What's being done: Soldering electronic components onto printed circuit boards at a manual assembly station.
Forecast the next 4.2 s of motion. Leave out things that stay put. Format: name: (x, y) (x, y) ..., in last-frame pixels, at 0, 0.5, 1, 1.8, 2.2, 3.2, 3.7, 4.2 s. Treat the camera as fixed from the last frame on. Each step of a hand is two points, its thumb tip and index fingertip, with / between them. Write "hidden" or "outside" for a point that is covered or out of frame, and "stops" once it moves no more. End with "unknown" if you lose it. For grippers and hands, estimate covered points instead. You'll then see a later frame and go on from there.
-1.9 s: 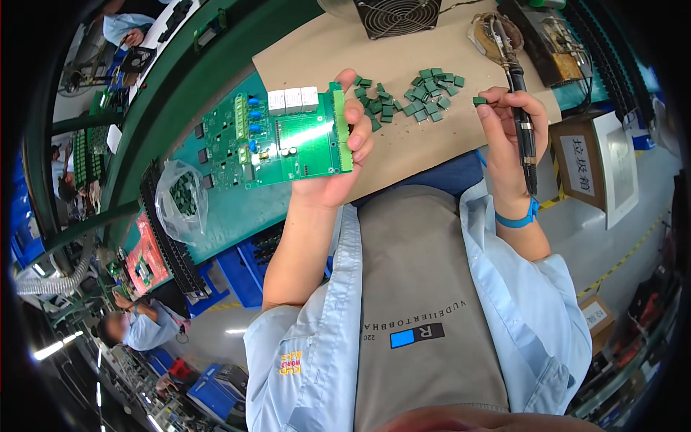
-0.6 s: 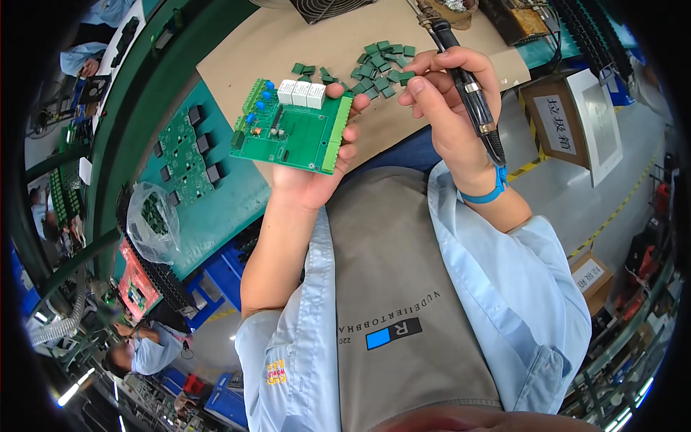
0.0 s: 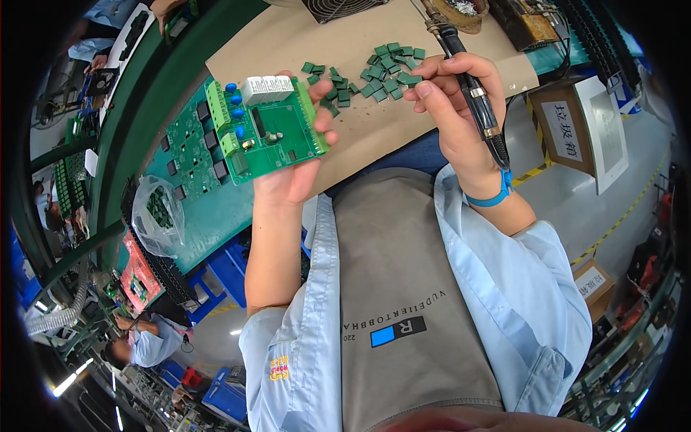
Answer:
green circuit board with white relays: (268, 127) (313, 152) (328, 158) (336, 160) (333, 159) (329, 165) stops
black-handled soldering iron: (468, 82) (474, 81) (412, 98) (390, 115) (387, 113) (380, 120) (379, 121) (387, 119)
small green rectangular component: (410, 79) (417, 79) (366, 117) hidden hidden hidden hidden hidden
left hand: (260, 102)/(300, 71) (297, 172)/(267, 146) (333, 186)/(326, 192) (332, 178)/(321, 186) (316, 173)/(307, 183) stops
right hand: (424, 93)/(444, 64) (428, 90)/(448, 61) (385, 124)/(390, 99) (375, 136)/(371, 118) (374, 136)/(369, 119) (372, 140)/(367, 126) (374, 140)/(368, 126) (378, 134)/(374, 124)

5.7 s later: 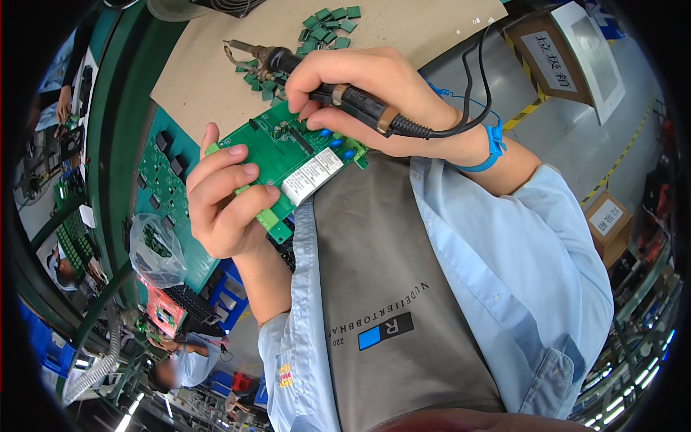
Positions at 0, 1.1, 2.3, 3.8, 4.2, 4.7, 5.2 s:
green circuit board with white relays: (281, 164) (279, 169) (278, 169) (317, 168) (310, 168) (240, 121) (228, 129)
black-handled soldering iron: (327, 92) (320, 103) (368, 45) (357, 49) (350, 47) (403, 16) (374, 59)
left hand: (280, 181)/(271, 186) (268, 186)/(259, 191) (279, 215)/(275, 223) (293, 168)/(292, 149) (301, 164)/(289, 161) (240, 138)/(200, 112) (222, 143)/(199, 118)
right hand: (323, 118)/(309, 108) (326, 120)/(305, 112) (334, 107)/(325, 42) (330, 91)/(302, 39) (333, 86)/(304, 36) (384, 41)/outside (377, 101)/(377, 40)

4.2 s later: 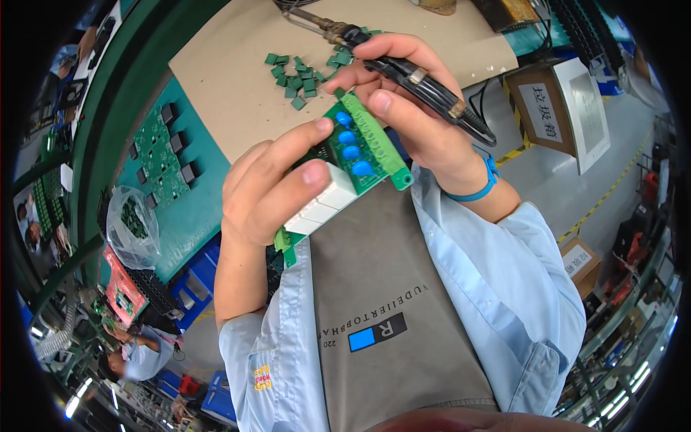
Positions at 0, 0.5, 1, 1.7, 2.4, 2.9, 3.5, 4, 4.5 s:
green circuit board with white relays: (335, 167) (264, 110) (246, 116) (244, 117) (245, 117) (243, 119) (244, 125) stops
black-handled soldering iron: (397, 69) (442, 55) (410, 85) (372, 118) (372, 118) (377, 116) stops
left hand: (321, 164)/(320, 156) (262, 126)/(224, 90) (239, 127)/(216, 98) (242, 129)/(215, 96) (239, 126)/(223, 92) (238, 128)/(217, 96) (244, 135)/(197, 107) (243, 139)/(203, 106) unknown
right hand: (374, 99)/(359, 48) (421, 71)/(439, 23) (405, 121)/(417, 70) (375, 153)/(369, 115) (374, 152)/(368, 114) (377, 151)/(374, 109) (383, 150)/(383, 108) unknown

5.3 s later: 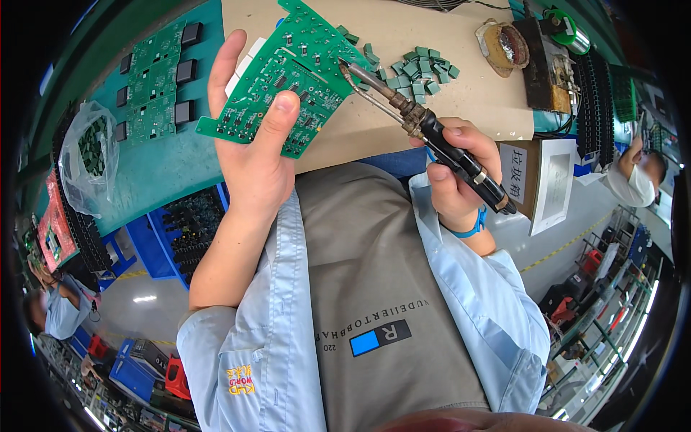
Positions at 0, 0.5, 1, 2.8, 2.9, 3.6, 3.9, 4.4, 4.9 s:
green circuit board with white relays: (287, 82) (286, 82) (286, 82) (370, 160) (371, 162) (367, 140) (198, 96) (126, 6) hidden
black-handled soldering iron: (434, 134) (428, 133) (430, 135) hidden hidden (512, 104) (511, 110) (507, 103) (500, 104)
left hand: (292, 95)/(238, 40) (294, 94)/(246, 41) (291, 95)/(249, 44) (350, 172)/(342, 170) (351, 174)/(344, 173) (324, 143)/(319, 149) (175, 126)/(180, 117) unknown

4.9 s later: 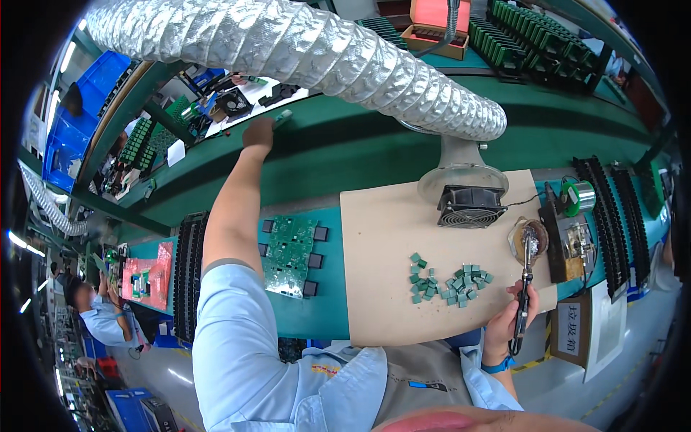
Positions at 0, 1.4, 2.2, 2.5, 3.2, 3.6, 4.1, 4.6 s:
green circuit board with white relays: (281, 119) (301, 126) (301, 126) hidden hidden hidden hidden hidden
black-handled soldering iron: (525, 289) (528, 283) (518, 289) (524, 290) (527, 289) (529, 288) (529, 289) (453, 330)
large green circuit panel with six black blocks: (289, 256) (289, 256) (298, 261) (300, 265) (324, 258) (329, 264) (327, 261) (344, 255)
left hand: (268, 128)/(269, 121) (293, 244)/(266, 215) (279, 251)/(269, 215) (273, 267)/(269, 236) (280, 277)/(273, 234) (275, 275)/(275, 233) (278, 267)/(284, 237) (303, 254)/(308, 226)

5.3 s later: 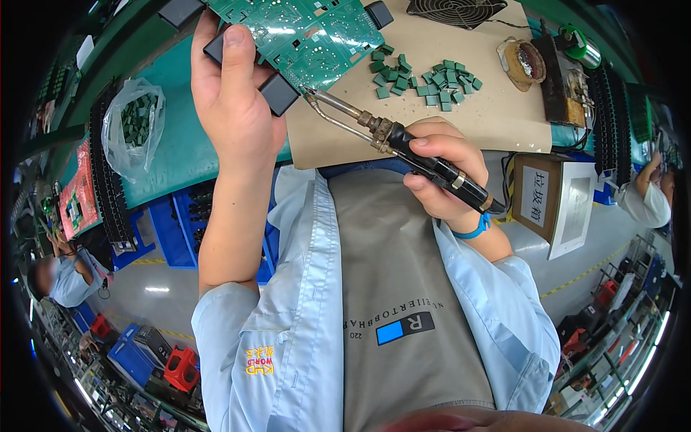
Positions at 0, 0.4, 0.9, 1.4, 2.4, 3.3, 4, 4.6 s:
black-handled soldering iron: (403, 145) (404, 144) (402, 143) (402, 144) (401, 148) (398, 152) (454, 136) (545, 107)
large green circuit panel with six black blocks: (294, 27) (296, 28) (297, 30) (297, 29) (292, 30) (288, 32) (264, 28) (263, 42)
left hand: (232, 26)/(230, 4) (238, 22)/(224, 4) (242, 21)/(226, 2) (239, 20)/(226, 2) (237, 26)/(215, 3) (232, 33)/(206, 5) (186, 37)/(204, 8) (174, 67)/(215, 34)
right hand: (395, 181)/(404, 144) (396, 179)/(405, 146) (396, 179)/(404, 143) (396, 179)/(402, 143) (396, 185)/(404, 150) (396, 187)/(399, 153) (445, 173)/(463, 137) (537, 118)/(546, 106)

